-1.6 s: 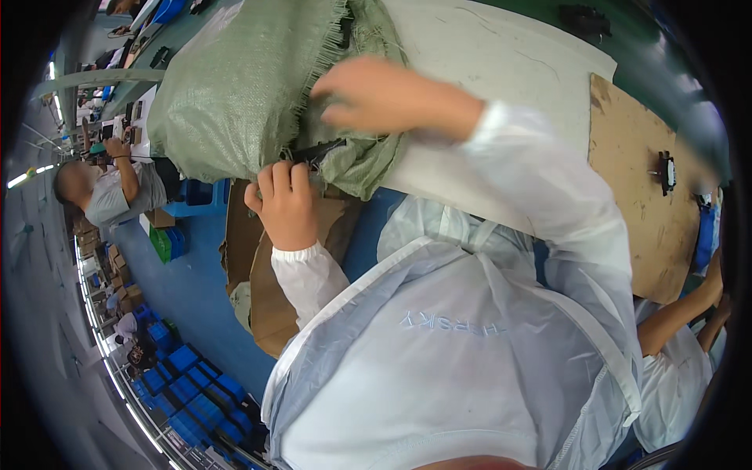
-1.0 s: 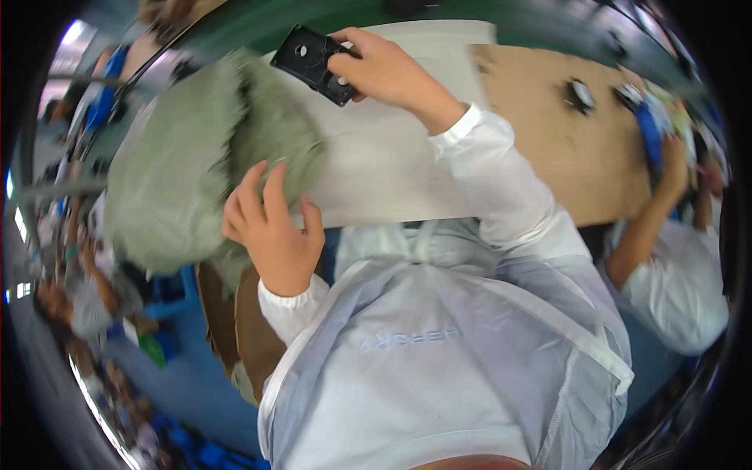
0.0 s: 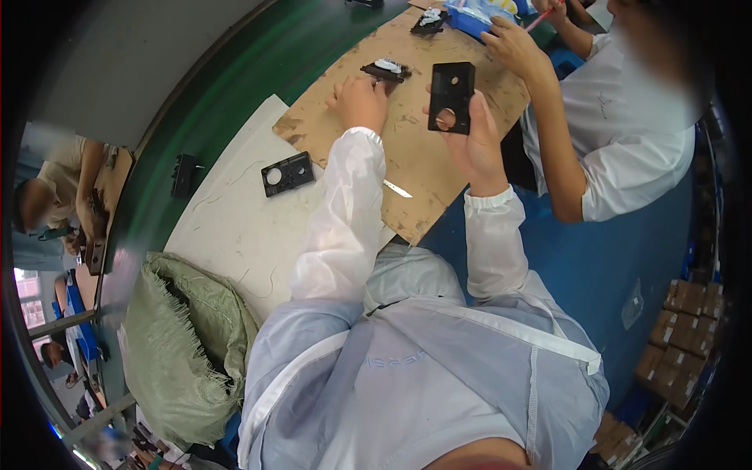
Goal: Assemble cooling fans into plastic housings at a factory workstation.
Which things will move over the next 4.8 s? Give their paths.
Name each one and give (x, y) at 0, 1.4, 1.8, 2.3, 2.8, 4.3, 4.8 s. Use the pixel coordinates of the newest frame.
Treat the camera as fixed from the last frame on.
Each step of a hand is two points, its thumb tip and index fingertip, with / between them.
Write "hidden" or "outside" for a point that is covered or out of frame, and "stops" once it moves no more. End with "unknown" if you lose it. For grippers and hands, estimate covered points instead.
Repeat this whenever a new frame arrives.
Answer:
black plastic housing: (451, 98) (282, 132) (277, 137) (274, 148) (258, 153) (129, 280) (129, 280)
black plastic housing: (288, 174) (288, 174) (288, 174) (288, 174) (288, 174) (511, 154) (458, 150)
black fan unit with white rotor: (385, 72) (252, 161) (259, 154) (258, 160) (220, 168) (134, 276) (134, 276)
black fan unit with white rotor: hidden (403, 109) (403, 109) (403, 109) (403, 109) (430, 100) (345, 133)
left hand: (380, 88)/(373, 90) (227, 138)/(241, 133) (238, 137)/(249, 134) (235, 144)/(248, 134) (270, 174)/(241, 143) (408, 114)/(406, 106) (313, 102)/(334, 113)
right hand: (470, 97)/(450, 87) (287, 120)/(283, 97) (286, 120)/(285, 100) (277, 128)/(274, 111) (278, 106)/(257, 100) (531, 163)/(523, 123) (427, 167)/(462, 106)

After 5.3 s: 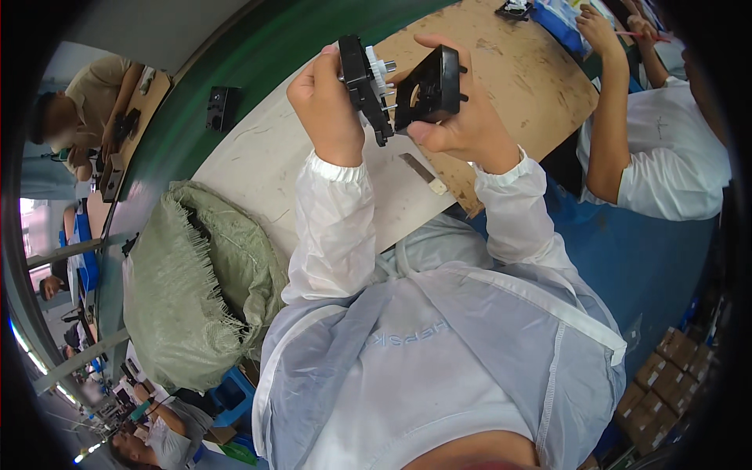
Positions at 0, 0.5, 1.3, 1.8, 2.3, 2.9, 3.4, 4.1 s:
black plastic housing: (429, 89) (418, 78) (400, 89) (393, 87) (392, 87) (385, 89) (372, 99) (317, 114)
black fan unit with white rotor: (367, 88) (360, 85) (364, 101) (368, 96) (367, 99) (355, 102) (351, 110) (296, 123)
left hand: (326, 55)/(350, 67) (327, 56)/(351, 65) (339, 65)/(361, 91) (344, 71)/(363, 92) (343, 74)/(362, 95) (339, 74)/(357, 96) (335, 81)/(355, 102) (367, 118)/(304, 81)
right hand: (404, 138)/(411, 50) (401, 127)/(406, 35) (397, 121)/(396, 58) (403, 77)/(395, 71) (406, 91)/(390, 67) (403, 83)/(385, 87) (392, 95)/(379, 82) (351, 42)/(323, 53)

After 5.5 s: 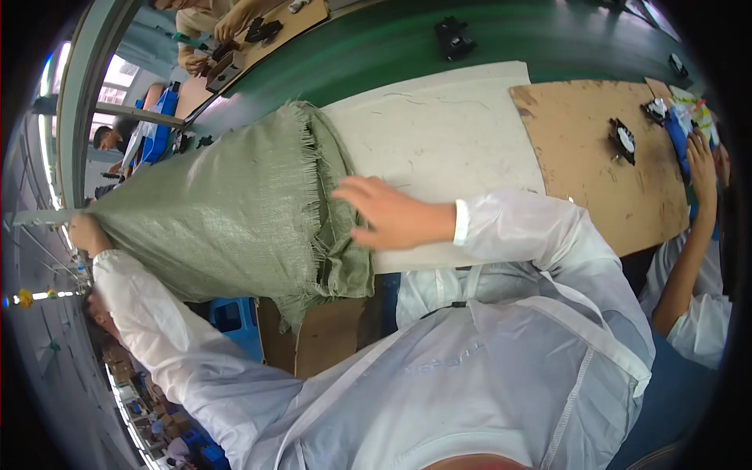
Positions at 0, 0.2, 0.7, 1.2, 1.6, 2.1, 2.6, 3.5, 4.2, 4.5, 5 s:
green woven sack: (241, 211) (226, 218) (259, 214) stops
black plastic housing: (452, 40) (452, 40) (409, 53) (363, 38) (332, 62) (394, 34) (446, 52) stops
black plastic housing: hidden hidden (342, 214) (342, 214) (342, 214) (342, 214) (344, 204) (617, 207) (599, 136) (557, 103) (553, 99)
black fan unit with white rotor: (461, 35) (461, 35) (402, 43) (344, 41) (310, 68) (380, 38) (451, 54) stops
black fan unit with white rotor: hidden hidden hidden hidden hidden hidden hidden (589, 100) (540, 80) (525, 86) (524, 89)
left hand: (82, 214)/(85, 227) (85, 216)/(80, 246) (133, 192)/(131, 205) (216, 143)/(203, 132) (347, 90)/(327, 66) (319, 113)/(300, 87) (334, 231)/(328, 187) (571, 117)/(560, 112) (517, 41)/(521, 44) (497, 40)/(507, 48) (499, 42)/(509, 54)
right hand: (359, 228)/(337, 196) (377, 207)/(357, 173) (397, 45)/(410, 44) (385, 35)/(368, 21) (375, 43)/(352, 26) (413, 5)/(398, 20) (399, 153)/(394, 133) (638, 219)/(620, 190) (617, 143)/(594, 118) (575, 103)/(545, 86) (567, 97)/(544, 72)

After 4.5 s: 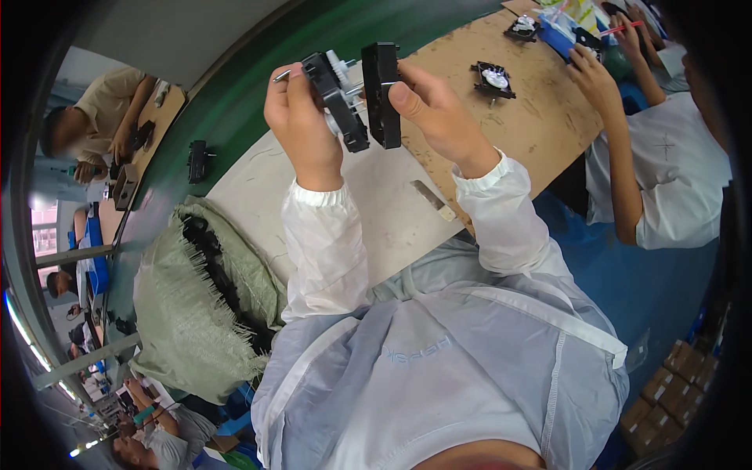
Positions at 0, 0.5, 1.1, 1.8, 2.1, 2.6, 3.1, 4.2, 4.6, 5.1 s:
green woven sack: (206, 300) (206, 300) (206, 300) (206, 300) (206, 300) (206, 300) (206, 300) (199, 315) (203, 303) (203, 303)
black plastic housing: (382, 94) (373, 93) (375, 97) (362, 110) (357, 116) (296, 128) (274, 151) (246, 137) (235, 131) (235, 131)
black plastic housing: hidden hidden hidden hidden hidden hidden hidden (243, 319) (266, 203) (466, 159)
black fan unit with white rotor: (336, 100) (336, 104) (345, 105) (342, 117) (338, 125) (271, 134) (258, 163) (249, 139) (246, 130) (246, 130)
left hand: (295, 70)/(311, 69) (298, 70)/(315, 74) (312, 74)/(327, 78) (313, 92)/(325, 97) (309, 97)/(320, 99) (332, 136)/(296, 115) (300, 168)/(268, 153) (250, 339)/(234, 338) (264, 270)/(244, 260) (444, 155)/(453, 132)
right hand: (391, 87)/(368, 81) (381, 86)/(361, 68) (380, 94)/(363, 74) (375, 98)/(355, 100) (366, 103)/(347, 107) (338, 95)/(330, 82) (297, 94)/(282, 104) (251, 321)/(252, 307) (294, 214)/(284, 190) (504, 156)/(469, 144)

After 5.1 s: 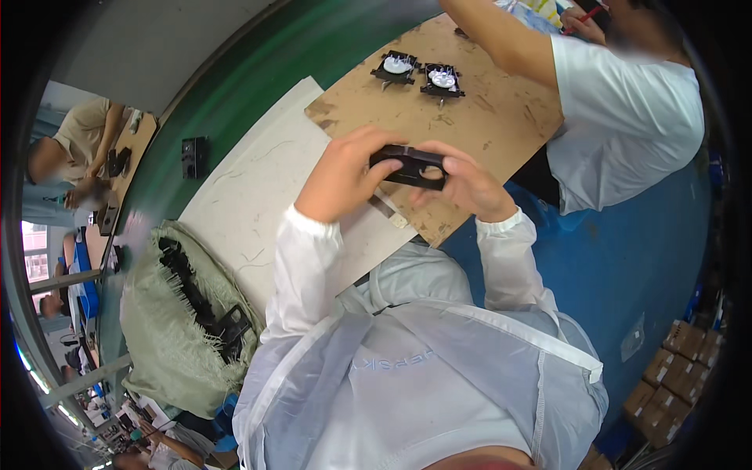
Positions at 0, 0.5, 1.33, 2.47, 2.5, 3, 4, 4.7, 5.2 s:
black plastic housing: (410, 167) (470, 121) (265, 127) (257, 149) (256, 150) (233, 159) hidden (173, 148) (173, 148)
black plastic housing: hidden hidden hidden hidden hidden hidden (194, 324) (431, 96) (480, 94)
black fan unit with white rotor: (396, 67) (399, 62) (259, 135) (262, 150) (261, 150) (223, 161) hidden (179, 147) (179, 147)
black fan unit with white rotor: hidden hidden hidden hidden hidden hidden (394, 66) (394, 66) (382, 54)
left hand: (387, 165)/(394, 141) (389, 79)/(379, 78) (218, 110)/(238, 107) (232, 117)/(244, 118) (231, 118)/(242, 117) (266, 161)/(239, 139) (210, 324)/(195, 326) (371, 85)/(367, 92) (376, 66)/(368, 64)
right hand: (449, 160)/(414, 150) (474, 162)/(461, 109) (307, 164)/(286, 94) (301, 170)/(275, 112) (299, 168)/(274, 111) (263, 101)/(252, 92) (208, 248)/(185, 229) (422, 124)/(433, 58) (454, 119)/(482, 67)

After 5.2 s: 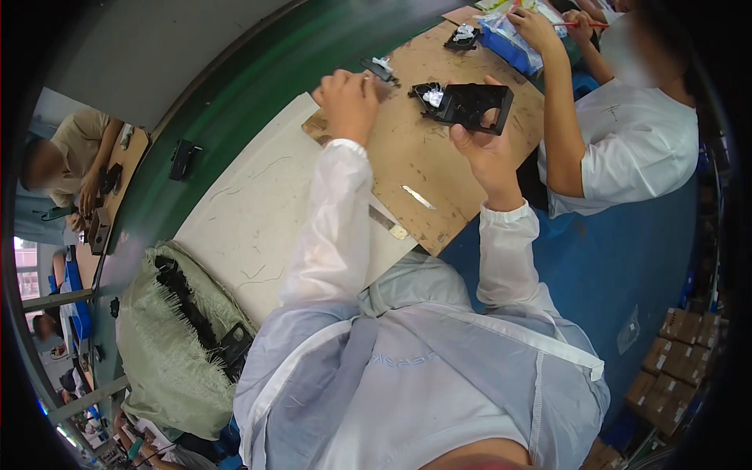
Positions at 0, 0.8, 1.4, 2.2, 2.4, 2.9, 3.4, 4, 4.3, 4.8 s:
black plastic housing: (476, 108) (273, 131) (270, 135) (255, 160) (265, 165) (233, 153) (216, 135) (192, 165) stops
black plastic housing: (234, 345) (234, 345) (234, 345) (234, 345) (234, 345) (234, 345) (224, 321) (458, 126) (507, 146) (409, 145)
black fan unit with white rotor: (380, 70) (249, 156) (254, 154) (226, 168) (237, 174) (221, 169) (215, 127) (202, 163) stops
black fan unit with white rotor: hidden hidden hidden hidden hidden (388, 76) (388, 76) (388, 76) (391, 75) (318, 80)
left hand: (372, 82)/(364, 80) (208, 130)/(227, 127) (217, 128)/(236, 125) (269, 176)/(241, 147) (274, 186)/(246, 159) (234, 241)/(187, 238) (237, 336)/(214, 314) (386, 109)/(380, 107) (389, 93)/(379, 93) (302, 90)/(296, 87)
right hand: (453, 132)/(477, 82) (306, 156)/(274, 112) (304, 159)/(270, 118) (292, 91)/(286, 67) (282, 107)/(262, 109) (217, 122)/(212, 127) (220, 116)/(221, 109) (473, 117)/(454, 97) (521, 132)/(484, 101) (418, 129)/(403, 106)

